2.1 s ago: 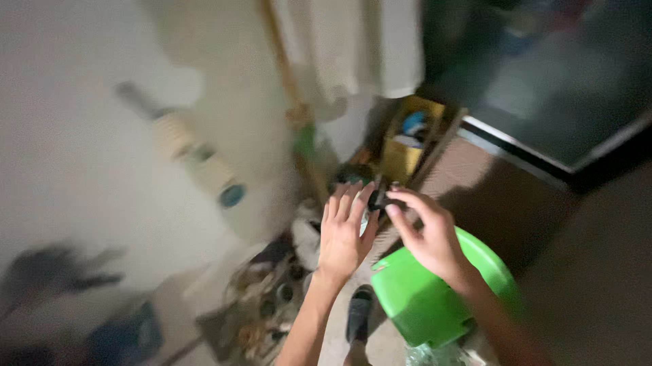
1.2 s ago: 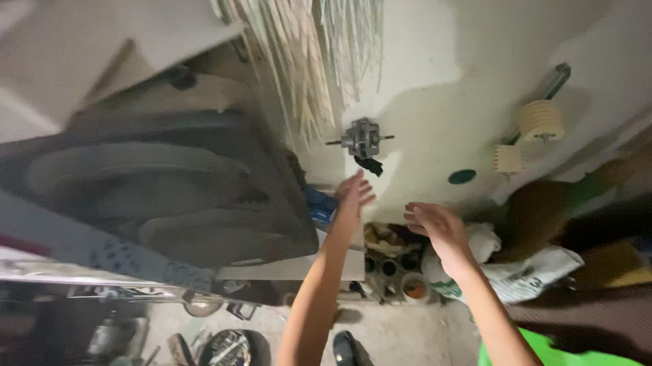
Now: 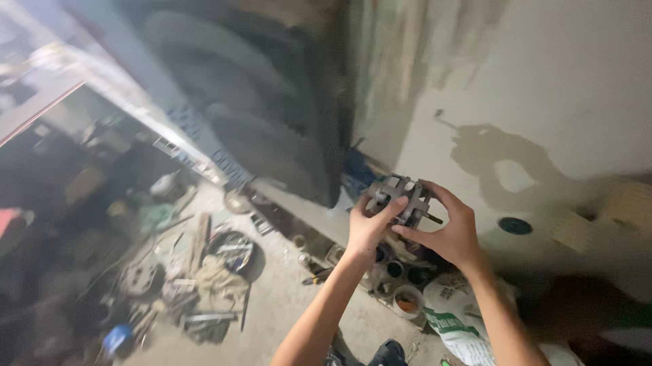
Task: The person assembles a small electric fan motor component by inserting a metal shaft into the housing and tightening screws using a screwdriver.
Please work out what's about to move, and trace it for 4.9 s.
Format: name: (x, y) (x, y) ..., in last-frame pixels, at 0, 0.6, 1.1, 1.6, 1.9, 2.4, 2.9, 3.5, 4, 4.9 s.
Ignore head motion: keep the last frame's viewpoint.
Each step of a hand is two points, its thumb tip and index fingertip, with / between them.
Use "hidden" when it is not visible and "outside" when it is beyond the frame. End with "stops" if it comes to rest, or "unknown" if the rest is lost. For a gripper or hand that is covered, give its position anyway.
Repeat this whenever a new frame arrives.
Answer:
small grey metal fan motor with shaft: (400, 201) (174, 262) outside outside outside outside outside outside outside outside
left hand: (398, 201)/(390, 191) (178, 263)/(178, 250) outside outside outside outside outside outside outside outside
right hand: (399, 228)/(422, 183) (184, 295)/(182, 232) outside outside outside outside outside outside outside outside

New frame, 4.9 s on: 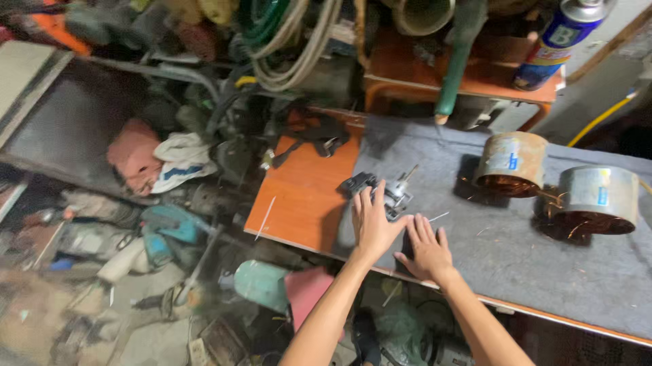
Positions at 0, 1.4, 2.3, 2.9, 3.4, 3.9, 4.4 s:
small grey metal fan motor with shaft: (391, 197) (358, 242) stops
left hand: (408, 218)/(383, 182) outside outside outside unknown
right hand: (396, 256)/(412, 219) outside outside outside unknown

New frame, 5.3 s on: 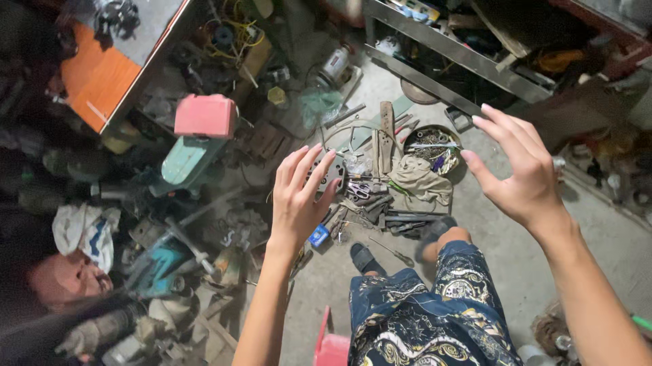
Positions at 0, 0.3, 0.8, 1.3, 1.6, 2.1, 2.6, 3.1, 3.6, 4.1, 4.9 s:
left hand: (334, 179)/(330, 150) (357, 193)/(346, 166) (427, 276)/(405, 270) (412, 283)/(399, 280) (415, 256)/(407, 251) (392, 235)/(392, 237) (395, 224)/(393, 220) (394, 223)/(391, 224) (393, 235)/(392, 229) (355, 240)/(349, 237) (325, 258)/(322, 259)
right hand: (466, 155)/(477, 120) (478, 140)/(478, 106) (492, 189)/(476, 171) (440, 236)/(424, 228) (416, 228)/(406, 219) (392, 218)/(387, 212) (410, 210)/(395, 207) (403, 207)/(393, 205) (402, 214)/(389, 214) (375, 203)/(360, 201) (336, 244)/(327, 241)

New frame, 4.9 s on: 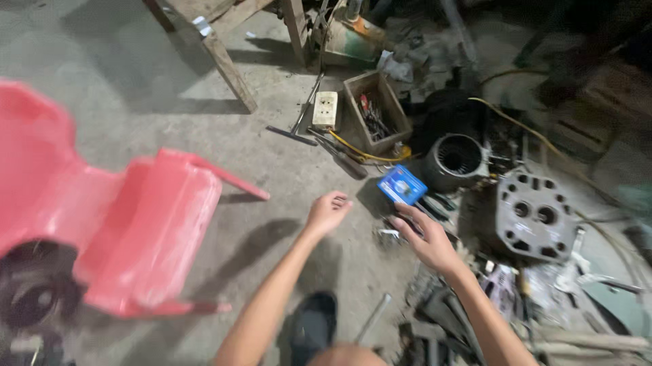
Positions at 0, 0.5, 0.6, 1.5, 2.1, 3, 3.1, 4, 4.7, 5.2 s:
left hand: (351, 203)/(346, 197) (361, 169)/(355, 175) (354, 172)/(343, 179) unknown
right hand: (396, 223)/(398, 205) (358, 194)/(361, 161) (353, 194)/(359, 167) unknown

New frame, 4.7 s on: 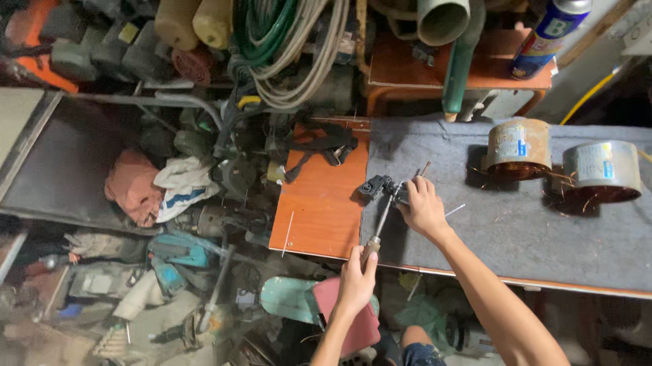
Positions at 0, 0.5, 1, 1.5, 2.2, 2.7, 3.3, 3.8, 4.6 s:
small grey metal fan motor with shaft: (407, 193) (447, 191) (448, 188) (448, 187) (450, 187) (459, 189) (458, 188) stops
brown-handled screwdriver: (377, 236) (412, 229) (423, 221) (428, 231) (438, 222) (445, 218) (441, 211) (439, 214) (440, 216)
left hand: (374, 251)/(368, 251) (407, 246)/(401, 242) (422, 237)/(409, 227) (431, 248)/(419, 238) (438, 239)/(425, 229) (444, 235)/(430, 225) (434, 225)/(422, 230) (429, 220)/(424, 236) (432, 223)/(425, 238)
right hand: (400, 208)/(408, 180) (440, 203)/(451, 178) (441, 200)/(451, 174) (432, 201)/(441, 175) (449, 195)/(454, 173) (457, 198)/(458, 176) stops

